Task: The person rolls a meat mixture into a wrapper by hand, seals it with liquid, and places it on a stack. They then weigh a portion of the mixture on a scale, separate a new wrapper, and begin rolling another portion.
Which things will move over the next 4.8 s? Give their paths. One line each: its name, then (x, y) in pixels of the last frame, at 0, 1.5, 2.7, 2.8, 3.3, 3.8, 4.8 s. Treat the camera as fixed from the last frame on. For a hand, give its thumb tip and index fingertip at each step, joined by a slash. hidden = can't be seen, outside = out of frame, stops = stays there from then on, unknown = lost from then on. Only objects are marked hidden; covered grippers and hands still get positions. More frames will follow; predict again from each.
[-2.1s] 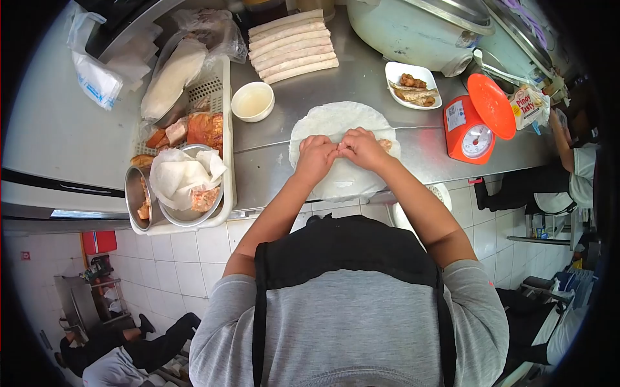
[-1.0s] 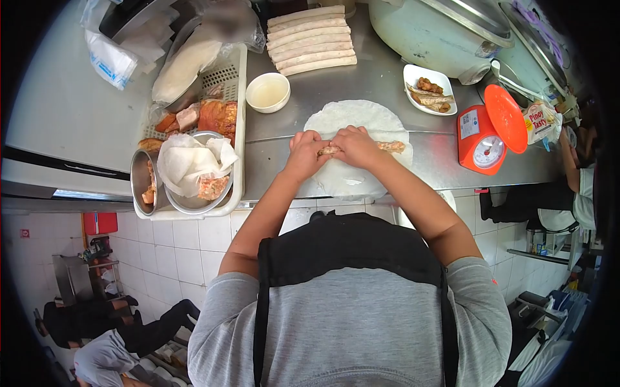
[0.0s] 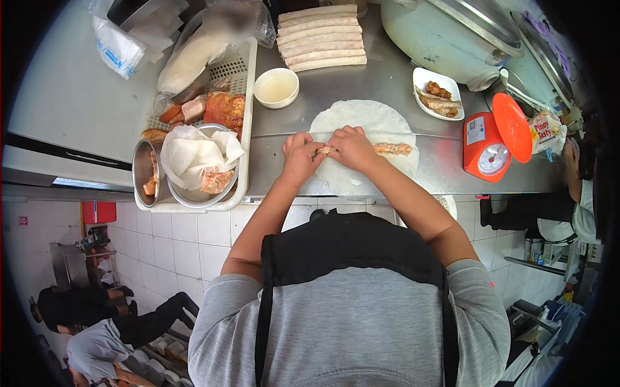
left hand: (324, 158)/(324, 144) (361, 156)/(364, 143) (341, 200)/(350, 179) (345, 193)/(349, 182) (340, 149)/(338, 150) (337, 136)/(330, 138) (336, 137)/(324, 135)
right hand: (331, 157)/(329, 147) (366, 157)/(366, 147) (397, 196)/(391, 178) (395, 194)/(393, 184) (395, 152)/(396, 149) (374, 163)/(375, 154) (355, 172)/(352, 161)

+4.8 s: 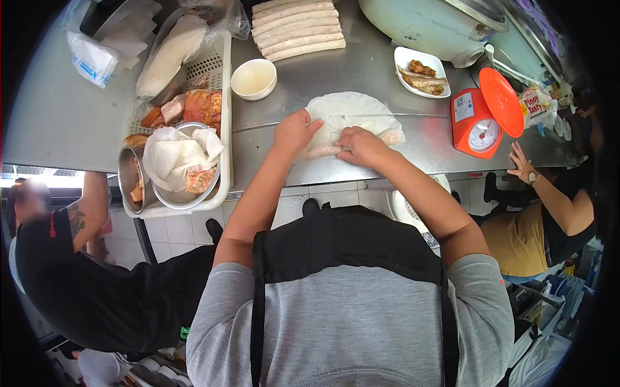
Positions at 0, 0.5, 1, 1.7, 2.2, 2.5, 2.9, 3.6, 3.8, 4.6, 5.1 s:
left hand: (318, 124)/(306, 122) (314, 117)/(304, 106) (313, 118)/(303, 107) (338, 117)/(330, 94) stops
right hand: (341, 157)/(337, 147) (319, 161)/(315, 149) (307, 167)/(304, 155) (346, 159)/(347, 147) (363, 157)/(362, 149) (371, 159)/(370, 148) (380, 156)/(380, 143) (371, 159)/(372, 148) (370, 158)/(372, 148) (346, 162)/(347, 151) (338, 165)/(338, 153)

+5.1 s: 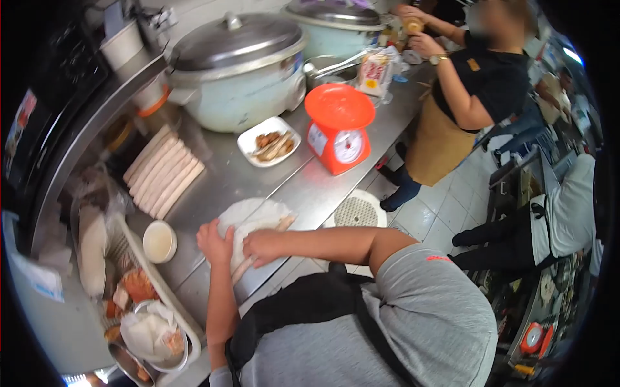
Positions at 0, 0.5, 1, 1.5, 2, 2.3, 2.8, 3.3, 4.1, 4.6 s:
white spring roll wrapper: (251, 230) (248, 236) (243, 237) (246, 241) (245, 238) (245, 239) (245, 236) (239, 235) (239, 234) (235, 230)
left hand: (231, 229)/(217, 221) (219, 228)/(214, 220) (239, 270)/(230, 258) (242, 274)/(233, 267) (251, 258)/(242, 248) (250, 259)/(243, 250) (240, 262)/(232, 255) (245, 250)/(239, 241) (233, 255)/(227, 249) (225, 244)/(221, 240)
right hand: (258, 265)/(251, 257) (250, 273)/(242, 264) (250, 275)/(240, 267) (282, 234)/(275, 226) (263, 246)/(255, 236) (258, 251)/(250, 243) (274, 229)/(270, 224) (260, 234)/(252, 228) (270, 221)/(263, 217) (253, 230)/(245, 223)

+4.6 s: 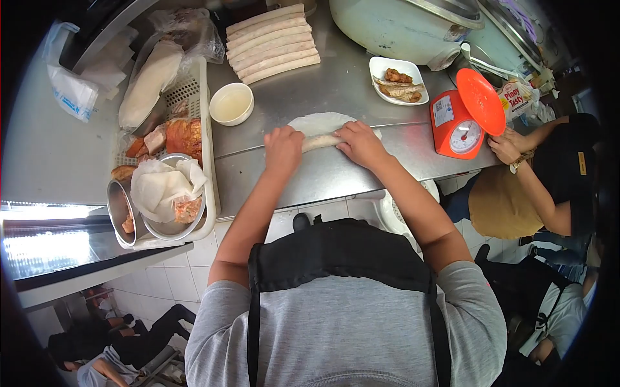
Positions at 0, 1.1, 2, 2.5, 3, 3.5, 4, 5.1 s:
white spring roll wrapper: (323, 136) (319, 137) (310, 139) (306, 140) (307, 144) (314, 139) (318, 137) (306, 140)
left hand: (303, 143)/(302, 137) (296, 156)/(292, 142) (289, 155)/(282, 144) (288, 156)/(282, 146) (284, 158)/(280, 145) stops
right hand: (340, 147)/(336, 136) (351, 145)/(348, 131) (336, 148)/(334, 136) (307, 151)/(305, 139) (284, 147)/(286, 134) (221, 132)/(237, 114) (354, 110)/(349, 117) (262, 122)/(256, 99)

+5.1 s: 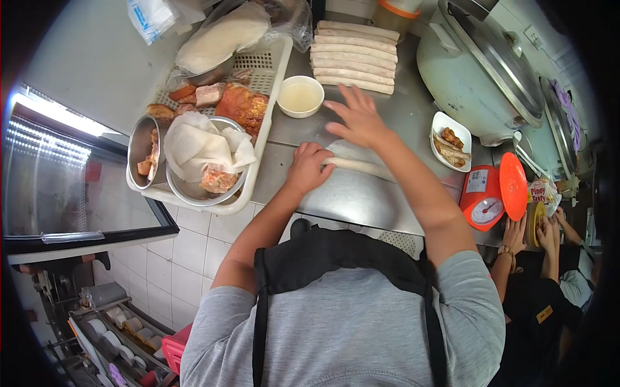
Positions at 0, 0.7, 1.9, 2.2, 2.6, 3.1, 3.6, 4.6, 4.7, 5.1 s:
white spring roll wrapper: (357, 163) (358, 162) (352, 162) (349, 161) (347, 160) (357, 162) (373, 167) (372, 152) (372, 150) (373, 147)
left hand: (330, 167)/(330, 156) (331, 167)/(331, 157) (331, 167)/(330, 157) (330, 165)/(326, 152) (329, 164)/(324, 155) (330, 167)/(324, 157) (353, 181)/(360, 169) (357, 148)/(358, 142) (363, 150)/(365, 142) (367, 146)/(366, 143)
right hand: (328, 129)/(329, 104) (359, 165)/(365, 147) (300, 115)/(312, 97) (322, 105)/(321, 106) (349, 169)/(354, 140) unknown

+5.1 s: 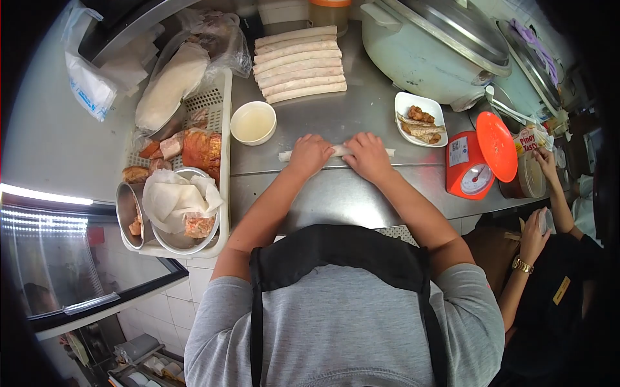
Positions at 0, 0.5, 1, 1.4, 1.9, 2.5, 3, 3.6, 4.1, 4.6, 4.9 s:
white spring roll wrapper: (337, 151) (338, 147) (347, 172) (359, 163) (367, 169) (375, 156) (365, 155) (329, 135) (404, 156) (380, 157) (373, 172)
left hand: (332, 152)/(330, 149) (337, 154)/(338, 143) (336, 181)/(336, 169) (364, 175)/(364, 156) (393, 147)/(391, 145) (393, 149)/(389, 135) (388, 146)/(382, 137) (276, 73)/(280, 80) (375, 189)/(397, 152) (400, 151)/(400, 141) (403, 166)/(401, 161)
right hand: (349, 156)/(346, 146) (346, 153)/(343, 141) (376, 179)/(376, 164) (383, 134)/(388, 115) (402, 155)/(395, 143) (396, 146)/(397, 141) (397, 155)/(389, 145) (362, 185)/(362, 167) (445, 113)/(437, 89) (416, 161)/(407, 142) (411, 165)/(400, 152)

